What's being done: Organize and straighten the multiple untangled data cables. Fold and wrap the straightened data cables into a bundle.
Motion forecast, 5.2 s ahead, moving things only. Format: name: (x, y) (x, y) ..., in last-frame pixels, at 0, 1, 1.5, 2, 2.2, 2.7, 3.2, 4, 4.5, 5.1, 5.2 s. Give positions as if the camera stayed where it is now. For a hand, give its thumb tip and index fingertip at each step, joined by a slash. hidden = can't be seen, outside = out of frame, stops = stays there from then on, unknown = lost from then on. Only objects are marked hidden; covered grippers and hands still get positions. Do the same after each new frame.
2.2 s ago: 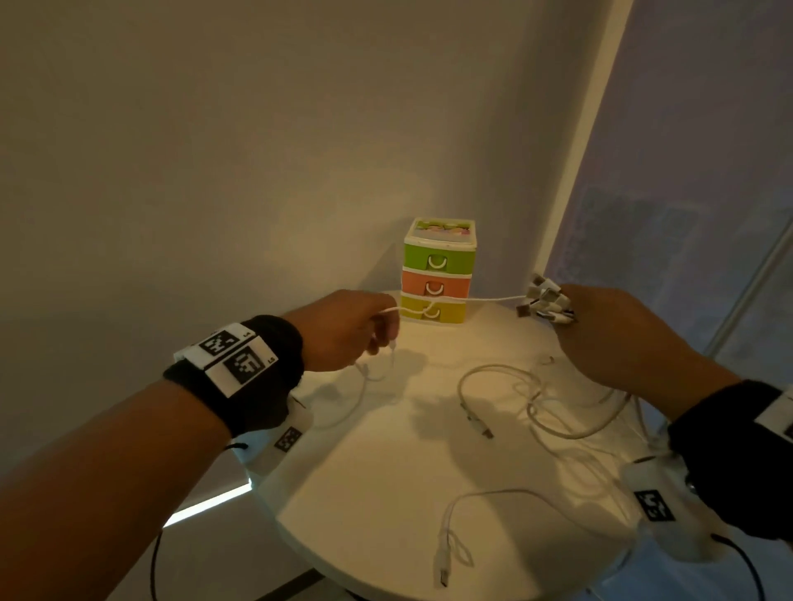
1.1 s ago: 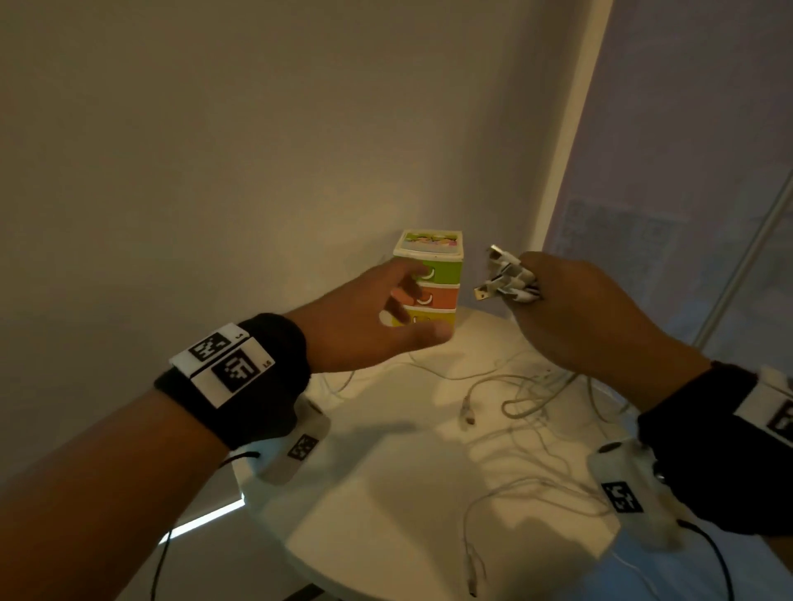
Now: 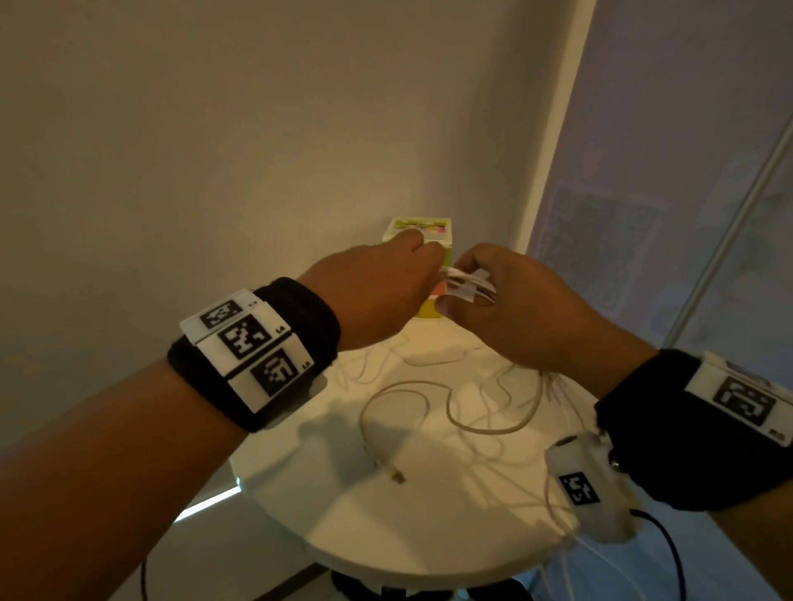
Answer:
bunch of white data cables: (466, 286) (438, 293) (445, 260) (483, 296) (485, 292) (467, 316) (405, 261) (453, 255) (456, 230) (463, 233) (477, 218)
left hand: (428, 281)/(436, 266) (381, 206)/(370, 211) (375, 213)/(365, 216) (353, 217)/(343, 225) (353, 214)/(345, 224) (406, 257)/(402, 256) (416, 268)/(416, 247) (445, 271)/(442, 297) (441, 252)/(439, 289) (407, 229)/(419, 254) (423, 225)/(437, 243)
right hand: (435, 296)/(449, 279) (510, 368)/(533, 266) (468, 292)/(482, 328) (593, 401)/(639, 418) (600, 388)/(649, 418) (481, 339)/(498, 274) (400, 289)/(386, 231) (451, 157)/(445, 190) (435, 235)/(454, 241) (461, 233)/(471, 254) (472, 218)/(471, 253)

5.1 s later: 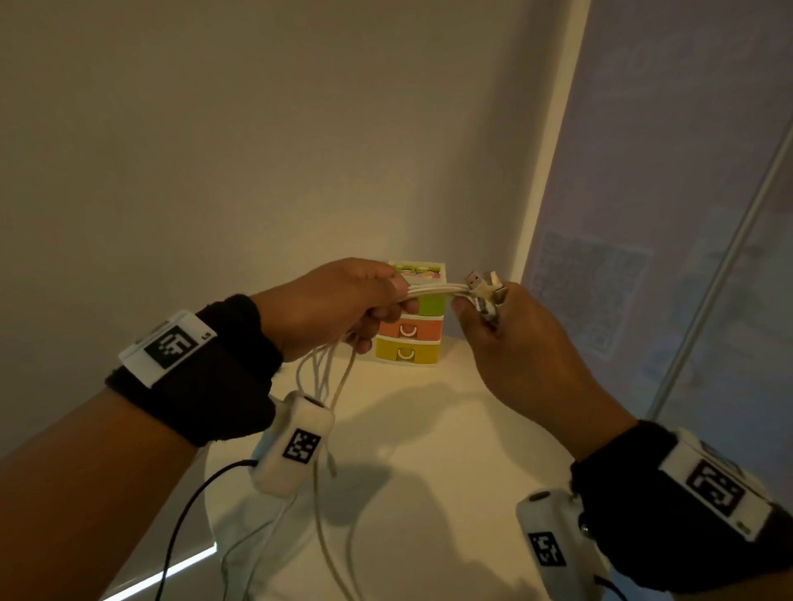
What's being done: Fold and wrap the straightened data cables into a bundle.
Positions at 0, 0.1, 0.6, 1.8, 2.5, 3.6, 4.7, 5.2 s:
bunch of white data cables: (461, 291) (475, 278) (501, 275) (453, 307) (494, 266) (576, 272) (530, 274) (505, 284)
left hand: (405, 286)/(417, 311) (420, 283)/(435, 302) (475, 293)/(497, 298) (443, 306)/(447, 312) (445, 272)/(461, 263) (479, 344)/(482, 378) (463, 290)/(479, 315) (466, 304)/(492, 304)
right hand: (459, 291)/(468, 311) (469, 277)/(470, 312) (466, 257)/(447, 276) (434, 321)/(436, 315) (477, 256)/(472, 257) (541, 252)/(536, 260) (495, 259)/(489, 277) (448, 273)/(449, 281)

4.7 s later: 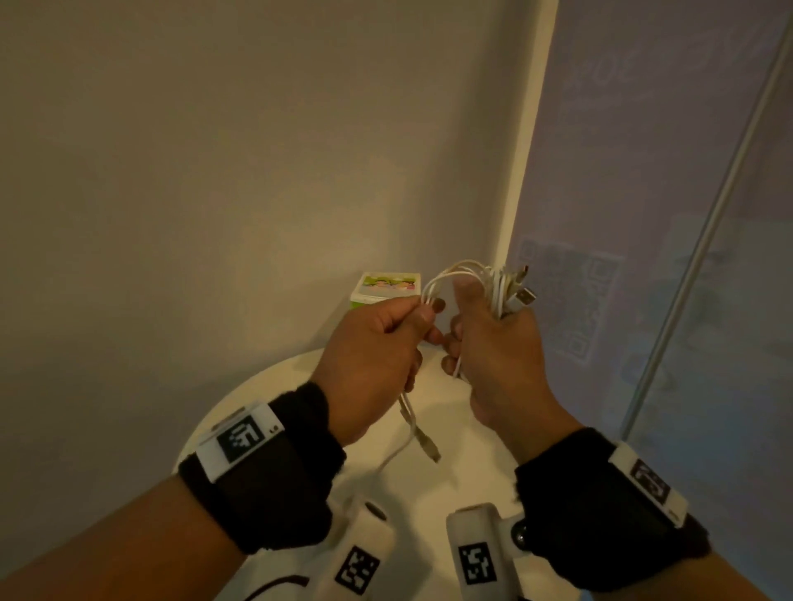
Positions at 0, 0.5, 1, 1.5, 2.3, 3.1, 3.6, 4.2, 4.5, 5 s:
bunch of white data cables: (493, 288) (466, 299) (515, 301) (482, 289) (474, 337) (459, 345) (513, 322) (484, 340) (452, 372) (440, 356)
left hand: (426, 306)/(443, 330) (428, 321)/(456, 319) (434, 335)/(436, 336) (431, 349)/(442, 360) (417, 318)/(415, 335) (436, 299)/(431, 298) (450, 356)/(443, 344) (433, 336)/(406, 301) (434, 354)/(438, 334) (407, 362)/(429, 354)
right hand: (458, 273)/(455, 291) (405, 291)/(410, 298) (486, 266)/(477, 286) (430, 279)/(448, 296) (439, 335)/(454, 367) (436, 292)/(401, 326) (479, 302)/(473, 301) (445, 319)/(450, 341) (432, 316)/(411, 349) (408, 349)/(410, 376)

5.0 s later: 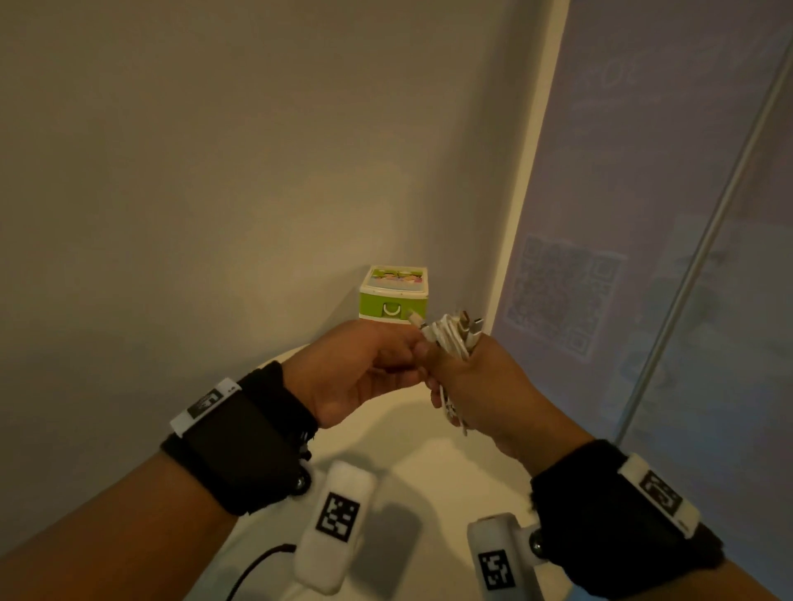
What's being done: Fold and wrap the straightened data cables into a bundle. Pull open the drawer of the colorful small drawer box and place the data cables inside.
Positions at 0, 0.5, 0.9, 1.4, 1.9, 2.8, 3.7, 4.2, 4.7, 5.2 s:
bunch of white data cables: (451, 344) (409, 355) (425, 320) (439, 312) (388, 296) hidden (386, 307) (392, 310) (401, 301) (396, 304)
small green drawer: (393, 307) (393, 307) (393, 307) (398, 300) (375, 311) (367, 337) (389, 342) (390, 338) (391, 318) (390, 317)
left hand: (418, 349)/(440, 343) (424, 310)/(418, 330) (385, 317)/(396, 303) (395, 318)/(394, 313) (392, 343)/(394, 346) (382, 349)/(384, 292) (385, 347)/(391, 301) (384, 338)/(391, 303) (377, 321)/(393, 296) (380, 315)/(392, 295)
right hand: (420, 337)/(421, 363) (389, 357)/(394, 329) (416, 328)/(418, 333) (424, 317)/(424, 322) (397, 312)/(400, 303) (365, 332)/(376, 330) (387, 320)/(388, 325) (404, 344)/(396, 329) (404, 317)/(395, 301) (405, 314)/(402, 301)

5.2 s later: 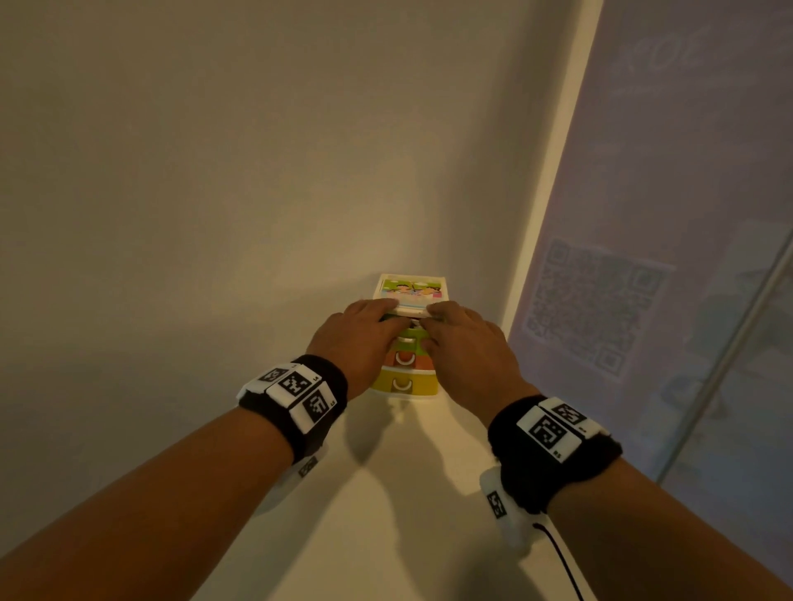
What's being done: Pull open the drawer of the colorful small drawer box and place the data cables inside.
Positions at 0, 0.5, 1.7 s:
left hand: (396, 339)/(409, 313) (394, 327)/(406, 313) (394, 317)/(397, 305)
right hand: (427, 338)/(421, 321) (421, 330)/(422, 328) (426, 320)/(435, 316)

